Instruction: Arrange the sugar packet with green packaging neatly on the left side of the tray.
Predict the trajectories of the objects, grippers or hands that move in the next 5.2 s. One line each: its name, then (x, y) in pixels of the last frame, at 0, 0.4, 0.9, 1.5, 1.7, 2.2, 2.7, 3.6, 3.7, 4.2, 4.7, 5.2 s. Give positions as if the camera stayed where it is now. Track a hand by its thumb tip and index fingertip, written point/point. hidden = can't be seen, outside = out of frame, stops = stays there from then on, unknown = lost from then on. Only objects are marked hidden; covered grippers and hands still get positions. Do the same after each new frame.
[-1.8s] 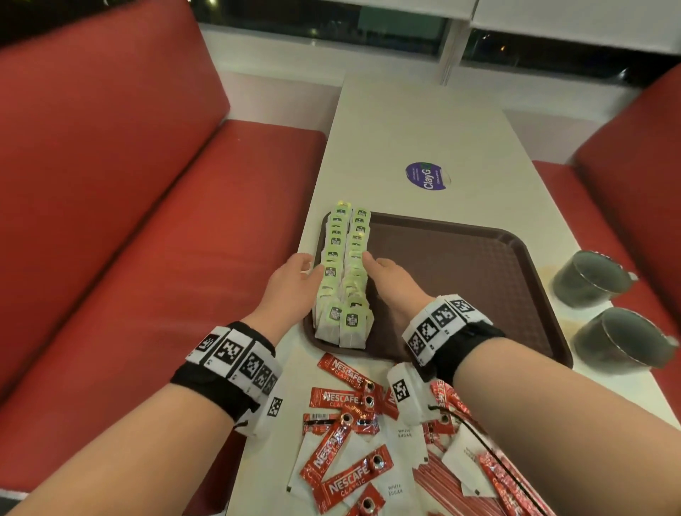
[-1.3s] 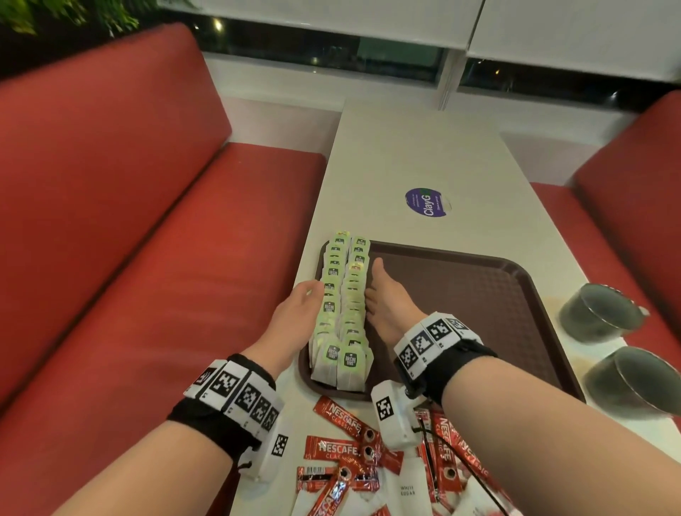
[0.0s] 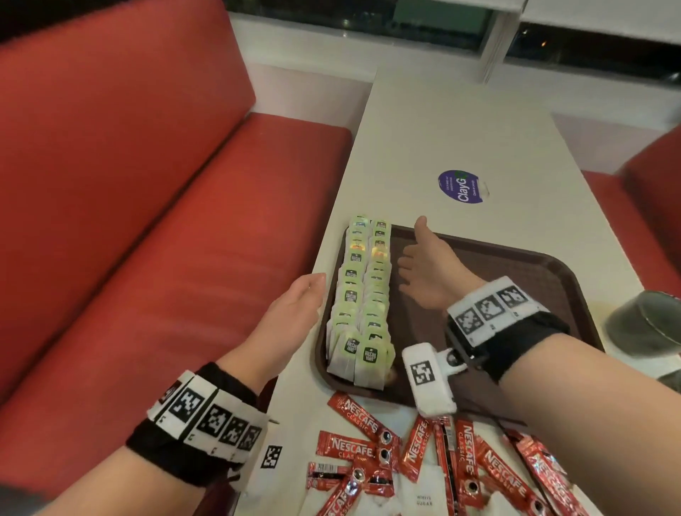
left hand: (326, 275)/(329, 270) (354, 350)/(382, 317) (347, 354)/(361, 330) (354, 357)/(354, 308) (344, 315)/(342, 281) (335, 342)/(330, 307) (329, 339)/(336, 317) (347, 329)/(343, 327) (342, 327)/(342, 330) (336, 336)/(332, 331) (327, 342)/(337, 326) (341, 289)/(333, 271)
right hand: (420, 214)/(410, 246) (377, 360)/(402, 317) (370, 341)/(398, 318) (407, 296)/(391, 302) (410, 279)/(386, 291) (412, 299)/(408, 319) (397, 318)/(370, 326) (391, 322)/(365, 326) (392, 321)/(365, 325) (394, 319)/(372, 328) (385, 309)/(369, 314) (411, 267)/(398, 285)

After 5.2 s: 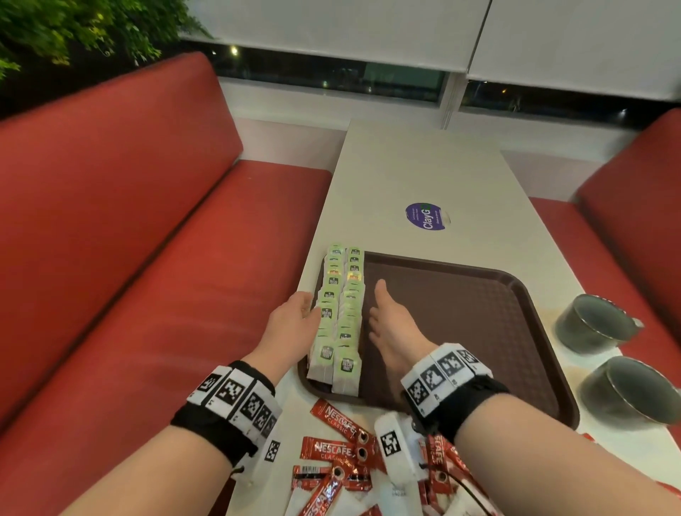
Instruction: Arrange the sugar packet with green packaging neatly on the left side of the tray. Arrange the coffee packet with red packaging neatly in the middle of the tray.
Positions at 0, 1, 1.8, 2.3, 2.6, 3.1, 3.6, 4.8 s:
red Nescafe coffee stick: hidden (516, 472) (516, 472) (509, 455) (488, 435) (533, 467) (586, 504) (464, 454)
red Nescafe coffee stick: hidden (479, 473) (479, 473) (479, 473) (468, 459) (507, 463) (546, 515) (401, 435)
left hand: (318, 306)/(312, 292) (326, 477)/(332, 463) outside outside/(491, 513) outside/(493, 506) outside (510, 472)/(524, 478) (438, 437)/(432, 489)
right hand: (376, 284)/(370, 302) (522, 472)/(503, 448) outside (543, 491)/(537, 504) (505, 486)/(493, 473) (543, 499)/(541, 497) outside (505, 462)/(514, 478)

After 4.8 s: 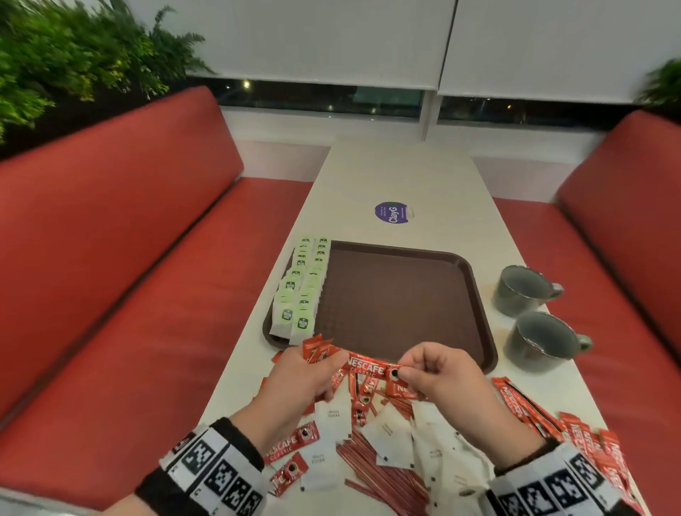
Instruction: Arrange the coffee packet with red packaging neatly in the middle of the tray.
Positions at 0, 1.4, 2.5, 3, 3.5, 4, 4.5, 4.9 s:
red Nescafe coffee stick: (370, 368) (351, 256) (344, 247) stops
red Nescafe coffee stick: (317, 349) (289, 316) (327, 266) (347, 261) (346, 260) (345, 263) (343, 257) (339, 254)
red Nescafe coffee stick: hidden (274, 300) (304, 279) (288, 292) (282, 297) stops
left hand: (346, 351)/(330, 378) (292, 300)/(302, 307) (320, 281)/(327, 273) (294, 282)/(304, 289) (288, 285)/(299, 292) stops
right hand: (397, 370)/(400, 378) (371, 248)/(372, 245) (316, 275)/(313, 277) (355, 262)/(352, 261) (355, 254)/(354, 255) (347, 256)/(352, 251) (348, 253)/(352, 250) (341, 246)/(346, 249)

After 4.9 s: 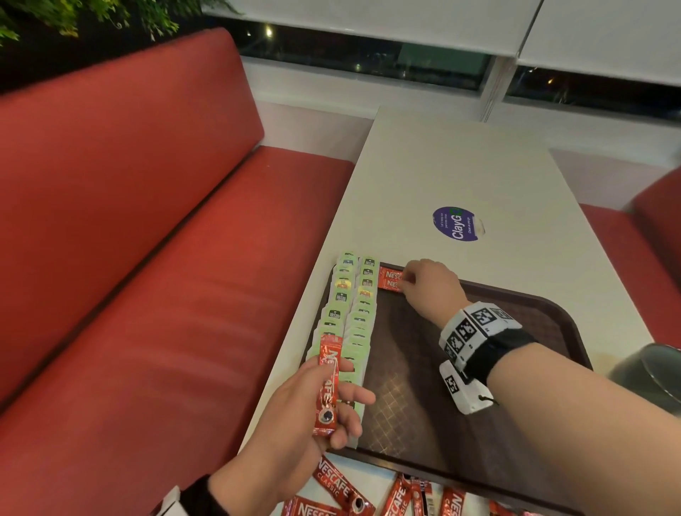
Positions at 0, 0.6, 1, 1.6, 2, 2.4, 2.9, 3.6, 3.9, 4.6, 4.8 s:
red Nescafe coffee stick: (328, 385) (349, 335) (394, 307) (403, 290) stops
red Nescafe coffee stick: (343, 485) (343, 485) (343, 485) (343, 485) (343, 485) (343, 485) (326, 482) (344, 499) (369, 496) (425, 468) (448, 383)
red Nescafe coffee stick: (319, 513) (319, 513) (319, 513) (319, 513) (319, 513) (319, 513) outside (344, 498) (368, 497) (416, 509) (377, 445)
left hand: (333, 359)/(354, 366) (349, 329)/(373, 310) (339, 345)/(354, 340) (314, 359)/(325, 359) (306, 360)/(316, 360) (230, 384)/(240, 381) outside/(288, 510) outside/(323, 506) outside outside (353, 462)/(364, 479)
right hand: (399, 278)/(404, 280) (361, 371)/(362, 369) (422, 310)/(418, 310) (424, 294)/(428, 296) (420, 294)/(429, 297) (433, 295)/(443, 302) outside/(353, 498) outside outside/(373, 514) (470, 515)/outside (492, 406)/(483, 401)

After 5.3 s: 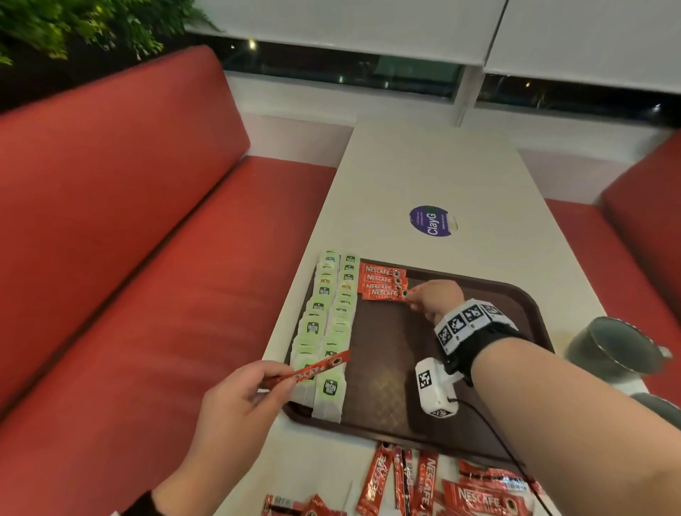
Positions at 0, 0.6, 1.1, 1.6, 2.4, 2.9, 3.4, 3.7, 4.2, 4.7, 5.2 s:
red Nescafe coffee stick: (315, 369) (311, 371) (328, 348) (359, 340) (385, 291) stops
red Nescafe coffee stick: (293, 506) (293, 506) (293, 506) (293, 506) (293, 506) (293, 506) outside (317, 502) (323, 500) (390, 460) (391, 424)
red Nescafe coffee stick: outside outside outside outside outside outside outside outside (301, 515) (297, 450) (341, 394)
left hand: (292, 386)/(299, 381) (288, 388)/(296, 376) (304, 360)/(304, 347) (328, 348)/(327, 334) (272, 395)/(270, 381) (268, 438)/(270, 428) outside outside/(286, 509) outside (291, 463)/(299, 455) (372, 421)/(351, 433)
right hand: (411, 294)/(408, 292) (406, 274)/(408, 287) (398, 271)/(396, 276) (391, 330)/(391, 332) (407, 286)/(408, 292) (409, 295)/(411, 297) outside/(331, 506) outside/(332, 501) (342, 509)/outside (434, 495)/(438, 504) (444, 457)/(437, 437)

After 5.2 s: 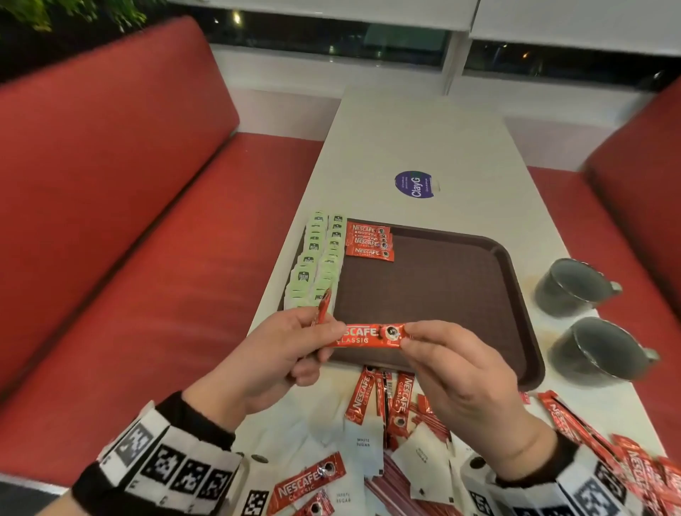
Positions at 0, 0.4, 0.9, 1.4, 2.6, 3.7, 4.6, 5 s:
red Nescafe coffee stick: (367, 335) (360, 335) (383, 259) (369, 257) (361, 250) stops
red Nescafe coffee stick: (323, 309) (312, 311) (282, 303) (269, 309) (285, 305) (379, 246) (367, 253) (366, 252)
left hand: (349, 325)/(333, 337) (334, 326)/(330, 329) (303, 309)/(302, 319) (291, 315)/(291, 326) (295, 320)/(305, 309) (295, 340)/(300, 321) (285, 352)/(292, 330) (288, 350)/(291, 325)
right hand: (407, 348)/(403, 337) (390, 335)/(394, 336) (408, 260)/(406, 258) (392, 251)/(392, 253) (369, 237)/(368, 237) (402, 248)/(401, 250) (383, 256)/(388, 257) (384, 254)/(388, 255)

